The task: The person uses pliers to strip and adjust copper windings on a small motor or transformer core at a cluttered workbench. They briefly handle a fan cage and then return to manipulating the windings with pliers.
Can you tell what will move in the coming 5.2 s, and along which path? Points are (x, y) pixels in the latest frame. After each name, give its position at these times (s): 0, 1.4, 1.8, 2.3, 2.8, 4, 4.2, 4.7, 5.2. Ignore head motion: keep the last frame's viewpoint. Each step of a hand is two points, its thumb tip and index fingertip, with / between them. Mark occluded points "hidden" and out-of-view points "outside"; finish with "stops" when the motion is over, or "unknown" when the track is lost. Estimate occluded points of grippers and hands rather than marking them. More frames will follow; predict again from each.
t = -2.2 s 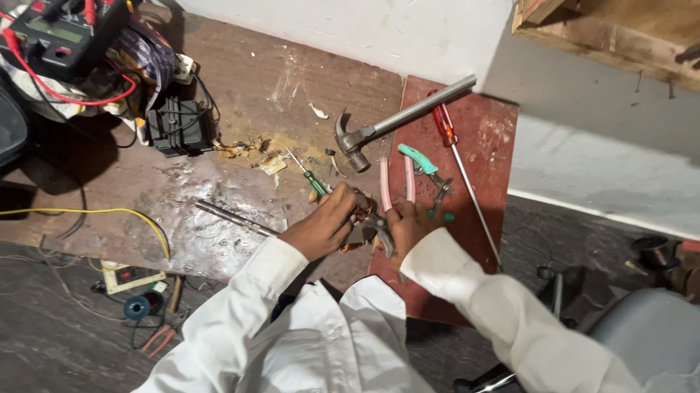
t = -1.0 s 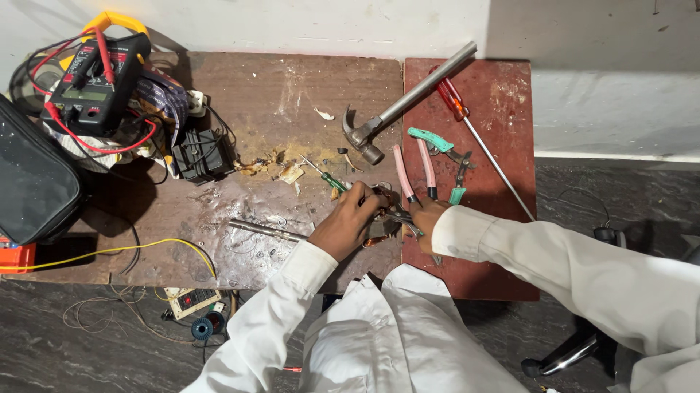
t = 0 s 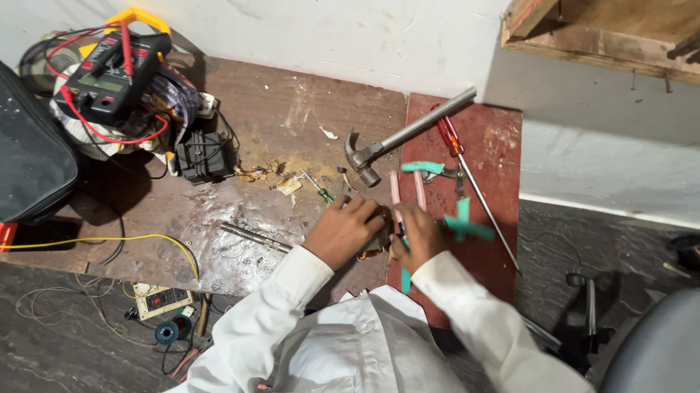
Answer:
motor stator with copper windings: (375, 235) (373, 221) (370, 224) (370, 224) (366, 223) (365, 260) (365, 266) (366, 254) (364, 254)
teal-handled cutting pliers: (432, 240) (438, 280) stops
left hand: (366, 235)/(372, 223) (362, 197)/(364, 193) (365, 208)/(368, 194) (370, 202)/(364, 198) (358, 191)/(356, 185) (365, 244)/(360, 231) (357, 245)/(349, 234) (363, 260)/(351, 228) (380, 273)/(348, 230)
right hand: (397, 239)/(397, 208) (361, 230)/(382, 199) (361, 233)/(382, 201) (361, 231)/(374, 190) (357, 230)/(377, 199) (368, 256)/(374, 241) (368, 254)/(376, 247) (363, 247)/(375, 227) (375, 237)/(373, 235)

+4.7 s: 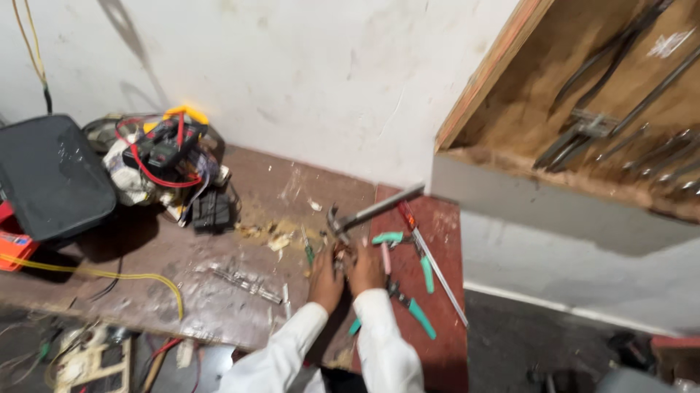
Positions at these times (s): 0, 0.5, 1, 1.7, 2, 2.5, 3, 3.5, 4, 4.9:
motor stator with copper windings: (342, 260) (339, 262) (340, 260) (340, 257) (338, 259) (337, 257) (341, 270) (342, 260) (343, 252) (350, 247)
teal-handled cutting pliers: (398, 303) (398, 303) (398, 303) (398, 303) (398, 303) (398, 303) (398, 303) (398, 303) (398, 303) (397, 271)
left hand: (338, 266)/(331, 239) (353, 275)/(329, 239) (351, 274)/(335, 242) (349, 274)/(331, 244) (354, 277)/(334, 245) (334, 239)/(329, 236) (341, 254)/(345, 242) (340, 247)/(346, 237) (339, 235)/(335, 220) (344, 231)/(334, 215)
right hand: (341, 252)/(352, 238) (348, 250)/(346, 249) (342, 244)/(352, 243) (344, 244)/(347, 234) (350, 248)/(336, 235) (358, 265)/(354, 249) (342, 265)/(352, 248) (346, 258)/(356, 246) (383, 259)/(389, 246) (395, 290)/(382, 260)

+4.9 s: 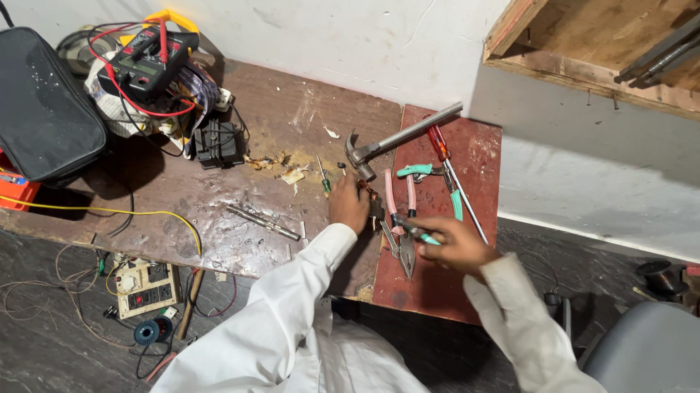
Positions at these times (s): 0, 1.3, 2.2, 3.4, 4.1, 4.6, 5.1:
motor stator with copper windings: (369, 207) (362, 211) (357, 211) (355, 212) (353, 207) (359, 214) (358, 213)
teal-handled cutting pliers: (419, 234) (416, 221) (404, 216) (397, 210) (435, 226) (410, 238) (419, 282)
left hand: (362, 191)/(352, 174) (356, 193)/(350, 182) (351, 194)/(346, 187) (353, 193)/(347, 177) (355, 189)/(351, 173) (360, 196)/(357, 187) (349, 198)/(346, 181)
right hand: (419, 254)/(404, 222) (427, 233)/(414, 208) (398, 231)/(413, 212) (398, 222)/(395, 220) (413, 239)/(435, 204) (374, 224)/(381, 203) (391, 240)/(409, 217)

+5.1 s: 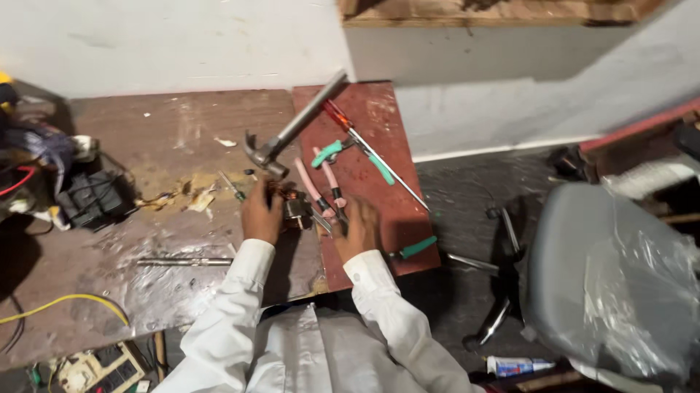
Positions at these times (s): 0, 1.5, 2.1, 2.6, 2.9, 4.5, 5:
motor stator with copper windings: (291, 209) (329, 221) (329, 221) hidden hidden hidden hidden
left hand: (283, 193)/(275, 174) (389, 205)/(379, 180) outside outside outside outside outside
right hand: (338, 224)/(351, 195) (412, 232)/(428, 208) outside outside outside outside outside

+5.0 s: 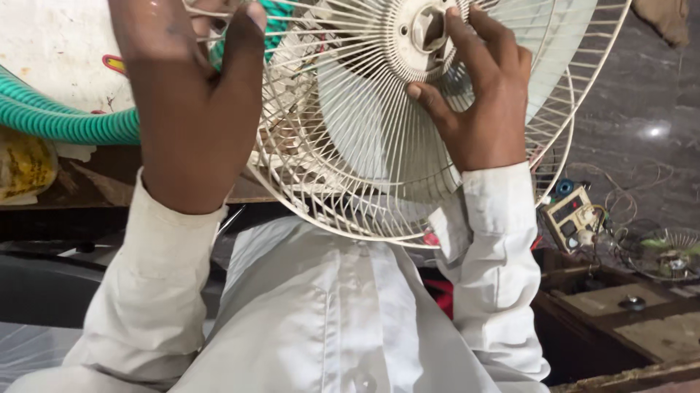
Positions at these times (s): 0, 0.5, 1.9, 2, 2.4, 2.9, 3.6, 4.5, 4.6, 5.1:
white wire fan grille: (427, 38) (426, 52) (438, 60) (422, 57) (428, 59) (519, 187) (514, 64) (448, 113) (451, 113) (407, 89)
left hand: (236, 33)/outside (232, 50)/outside (380, 139)/(401, 84) (374, 117)/(379, 66) (286, 53)/(278, 17) (515, 264)/(531, 187) outside (207, 76)/(166, 5) (206, 68)/outside (184, 52)/(142, 3)
right hand: (410, 99)/(451, 25) (398, 108)/(413, 57) (455, 135)/(490, 83) (479, 127)/(508, 90) (535, 101)/(549, 75) (539, 100)/(551, 78) (560, 80)/(561, 67) (539, 87)/(527, 82) (541, 87)/(528, 82) (555, 98)/(536, 101)

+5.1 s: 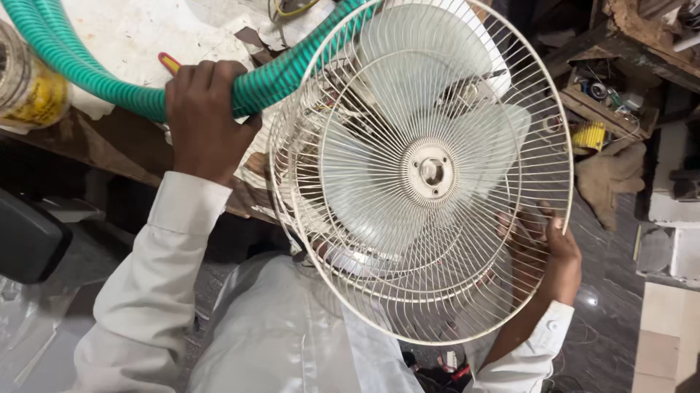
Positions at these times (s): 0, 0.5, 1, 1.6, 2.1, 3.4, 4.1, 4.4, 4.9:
white wire fan grille: (433, 171) (440, 159) (431, 173) (424, 183) outside hidden hidden hidden hidden
left hand: (260, 111)/(242, 74) (361, 180)/(308, 100) (313, 177)/(296, 135) (102, 340)/(95, 315) outside outside outside outside outside
right hand: (563, 221)/(546, 216) (548, 211)/(548, 206) (518, 230)/(534, 213) (478, 199)/(498, 178) outside outside outside outside outside

